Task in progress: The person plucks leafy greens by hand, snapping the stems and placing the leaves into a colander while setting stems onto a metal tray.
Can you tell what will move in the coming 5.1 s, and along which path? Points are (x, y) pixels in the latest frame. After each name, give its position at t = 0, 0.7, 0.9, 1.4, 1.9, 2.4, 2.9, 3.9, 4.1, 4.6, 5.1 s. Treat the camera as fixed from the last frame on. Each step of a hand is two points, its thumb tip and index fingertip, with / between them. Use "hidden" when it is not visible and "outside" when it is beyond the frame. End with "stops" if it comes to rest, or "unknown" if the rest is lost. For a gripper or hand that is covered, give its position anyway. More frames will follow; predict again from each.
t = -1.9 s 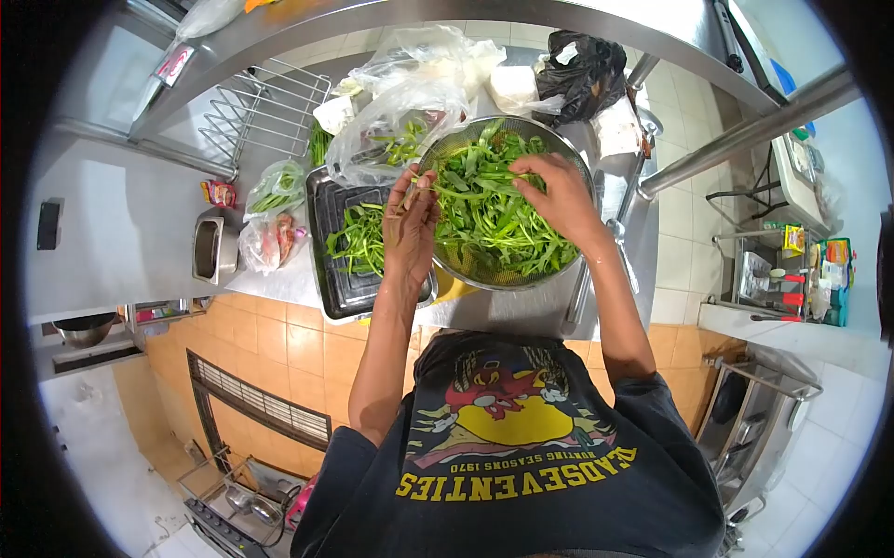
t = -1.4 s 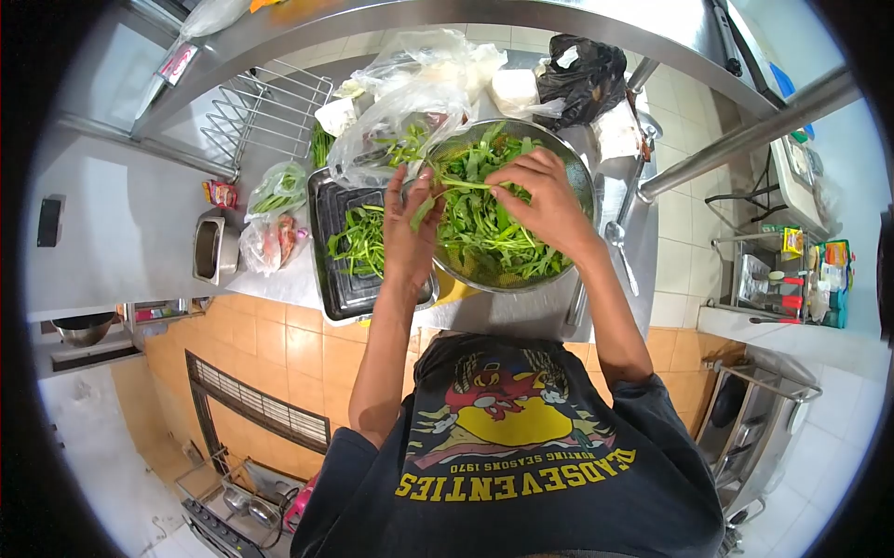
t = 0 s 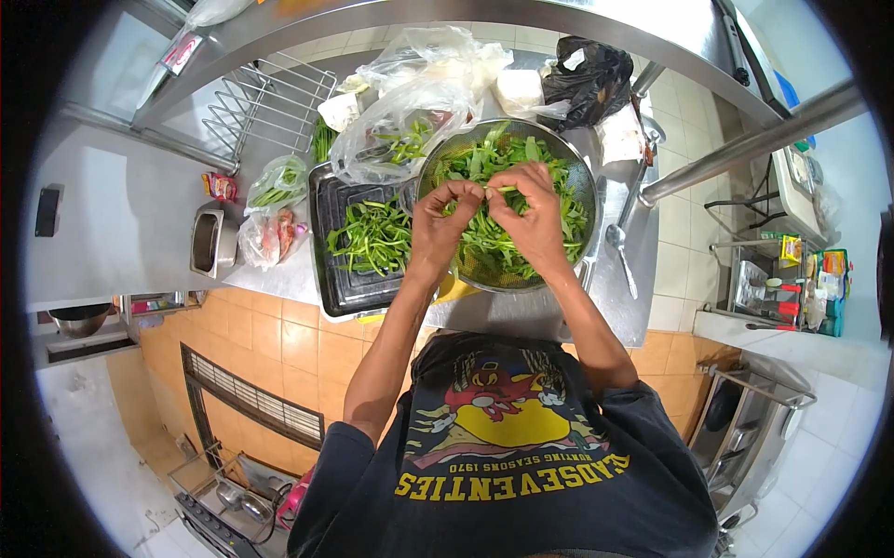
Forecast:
leafy green stalk: (483, 193) (541, 170) (541, 174) (526, 180) (486, 168) hidden hidden hidden hidden hidden hidden
leafy green stalk: hidden hidden hidden hidden hidden hidden hidden (500, 173) (502, 188) (508, 190) (497, 183)
left hand: (478, 195)/(480, 196) (385, 126)/(385, 115) (393, 126)/(394, 111) (423, 159)/(423, 147) (464, 180)/(460, 168) (393, 146)/(383, 131) (492, 183)/(490, 171) (476, 181)/(472, 171) (489, 191)/(488, 178) (500, 192)/(492, 167) (483, 181)/(485, 170)
right hand: (492, 199)/(495, 187) (555, 178)/(554, 172) (550, 180)/(550, 172) (539, 174)/(540, 167) (512, 177)/(509, 164) (561, 179)/(556, 169) (559, 180)/(554, 169) (533, 174)/(528, 160) (522, 189)/(519, 178) (520, 194)/(521, 186) (514, 192)/(513, 181)

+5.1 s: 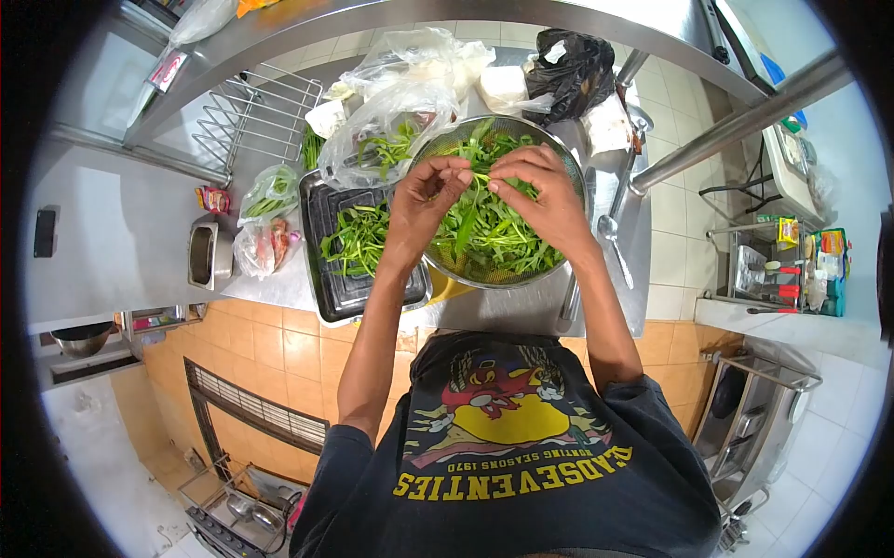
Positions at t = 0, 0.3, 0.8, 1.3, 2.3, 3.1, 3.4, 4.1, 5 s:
leafy green stalk: (481, 179) (479, 174) (479, 171) (475, 176) (515, 161) (519, 156) (509, 158) (492, 175) (483, 181)
left hand: (466, 177)/(468, 167) (459, 175)/(461, 165) (457, 173)/(457, 163) (475, 186)/(471, 171) (406, 159)/(403, 145) (389, 138)/(389, 125) (456, 156)/(455, 142) (481, 173)/(473, 168) (476, 182)/(476, 175)
right hand: (498, 187)/(496, 176) (500, 185)/(498, 177) (500, 188)/(497, 175) (495, 188)/(497, 177) (534, 170)/(533, 160) (527, 174)/(525, 163) (519, 175)/(515, 163) (507, 181)/(506, 163) (500, 191)/(499, 177)

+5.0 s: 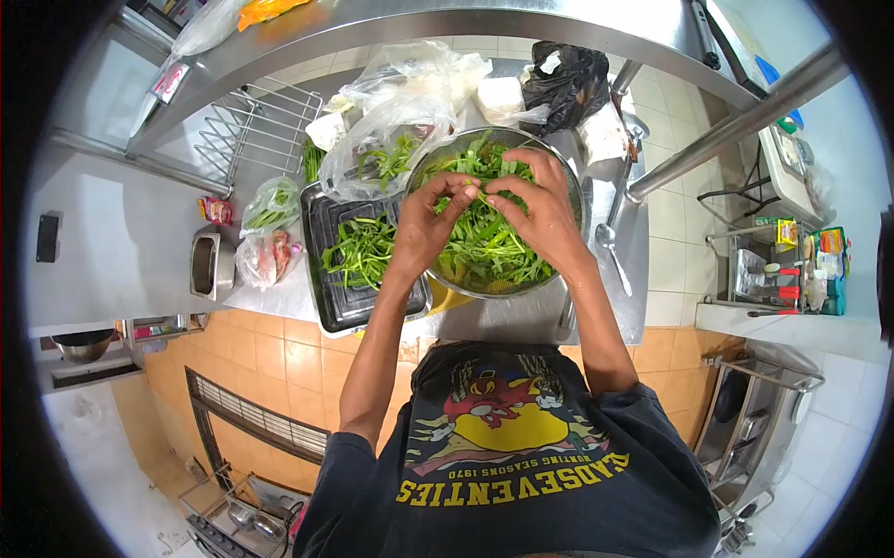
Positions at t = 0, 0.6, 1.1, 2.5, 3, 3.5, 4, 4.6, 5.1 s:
leafy green stalk: (481, 193) (466, 185) (406, 133) hidden hidden hidden hidden hidden hidden
leafy green sprig: hidden hidden hidden (473, 193) (474, 197) (488, 199) (525, 190) stops
left hand: (474, 194)/(473, 187) (471, 198)/(465, 186) (394, 170)/(388, 161) (474, 199)/(469, 179) (478, 205)/(470, 177) (473, 206)/(468, 180) (359, 156)/(351, 149) (367, 171)/(365, 159) (374, 157)/(370, 149)
right hand: (497, 203)/(496, 189) (493, 205)/(492, 185) (518, 202)/(513, 180) (493, 206)/(495, 196) (492, 207)/(495, 200) (500, 201)/(498, 196) (534, 192)/(534, 186) (528, 189)/(527, 183) (535, 194)/(535, 186)

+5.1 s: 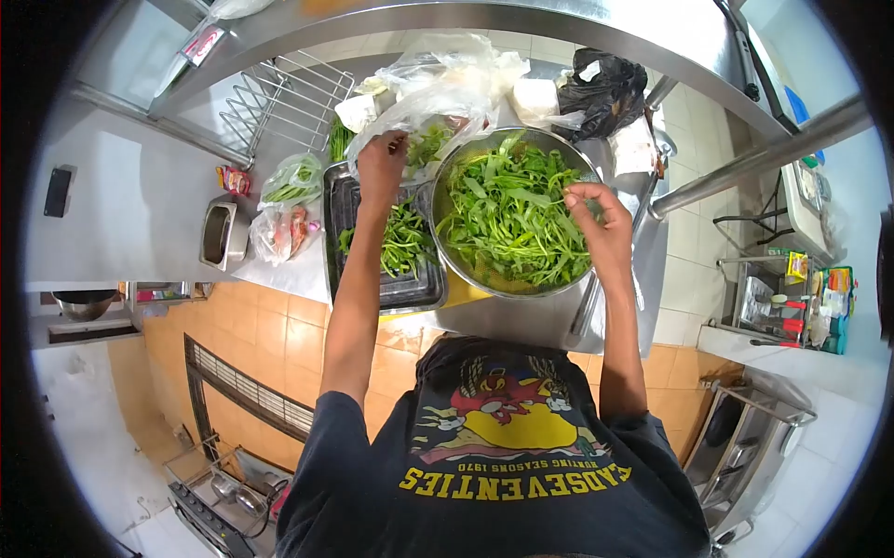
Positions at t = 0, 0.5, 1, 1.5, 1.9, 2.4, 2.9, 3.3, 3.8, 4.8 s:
leafy green sprig: (556, 197) (522, 192) (478, 220) (378, 210) hidden hidden hidden hidden hidden hidden
leafy green stalk: hidden hidden hidden hidden hidden hidden hidden hidden (577, 174) (543, 196)
left hand: (406, 144)/(402, 135) (354, 226)/(350, 212) (458, 237)/(460, 217) (378, 216)/(376, 204) (420, 156)/(415, 144) (390, 157)/(398, 150) (366, 235)/(360, 223) (435, 220)/(431, 205) (475, 228)/(475, 213) (530, 214)/(527, 207)
right hand: (569, 200)/(568, 192) (548, 192)/(547, 184) (498, 213)/(494, 202) (533, 211)/(526, 197) (548, 215)/(539, 205) unknown

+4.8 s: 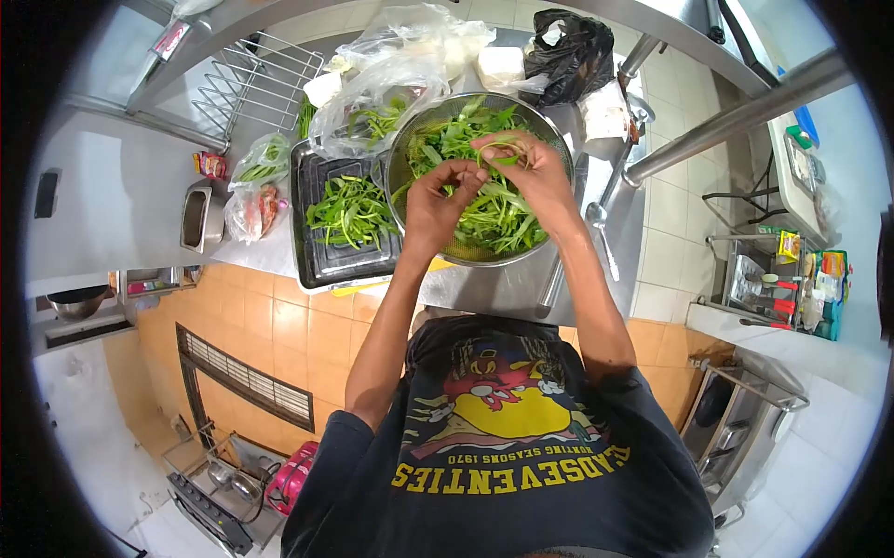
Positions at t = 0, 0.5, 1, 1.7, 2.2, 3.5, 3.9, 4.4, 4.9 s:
leafy green stalk: (492, 156) (486, 172) (484, 175) (412, 126) (486, 157) (479, 174) (480, 180) (479, 186) (362, 189)
left hand: (479, 176)/(478, 169) (473, 175)/(474, 173) (469, 175)/(470, 174) (427, 153)/(433, 157) (461, 158)/(469, 158) (469, 188)/(466, 179) (475, 189)/(468, 180) (472, 185)/(471, 184) (354, 179)/(352, 168)
right hand: (491, 157)/(484, 141) (508, 171)/(503, 166) (500, 172)/(497, 169) (537, 166)/(538, 153) (495, 165)/(491, 168) (493, 180)/(489, 166) (494, 185)/(493, 176) (489, 187)/(490, 178) (515, 179)/(515, 168)

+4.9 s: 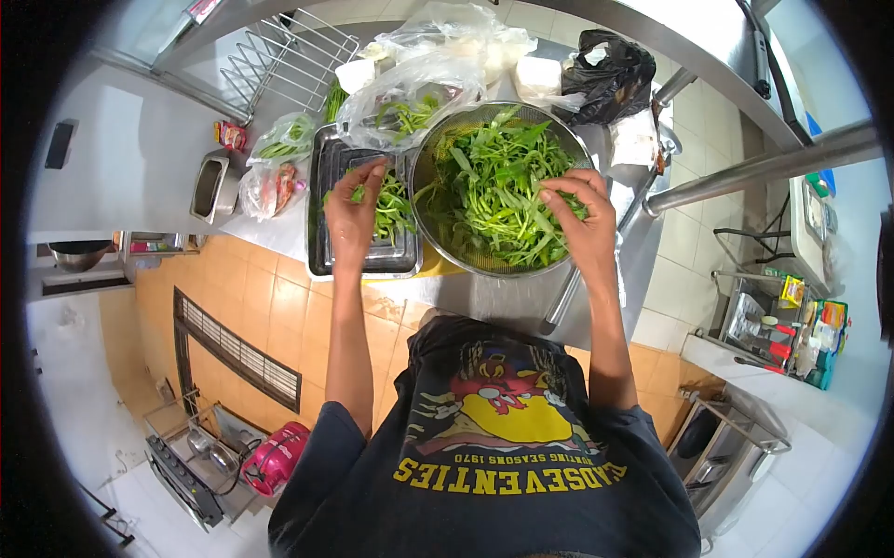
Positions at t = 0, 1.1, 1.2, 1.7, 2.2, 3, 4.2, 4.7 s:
left hand: (381, 173)/(379, 161) (499, 215)/(488, 173) (505, 214)/(501, 182) (359, 192)/(350, 174) (416, 190)/(414, 175) (489, 209)/(486, 200) (511, 191)/(510, 172) (484, 181)/(481, 175)
right hand: (545, 198)/(546, 187) (524, 196)/(524, 188) (521, 200)/(520, 190) (554, 203)/(550, 190) (519, 210)/(518, 202) (529, 221)/(533, 207) (545, 169)/(537, 161) (568, 164)/(557, 161)

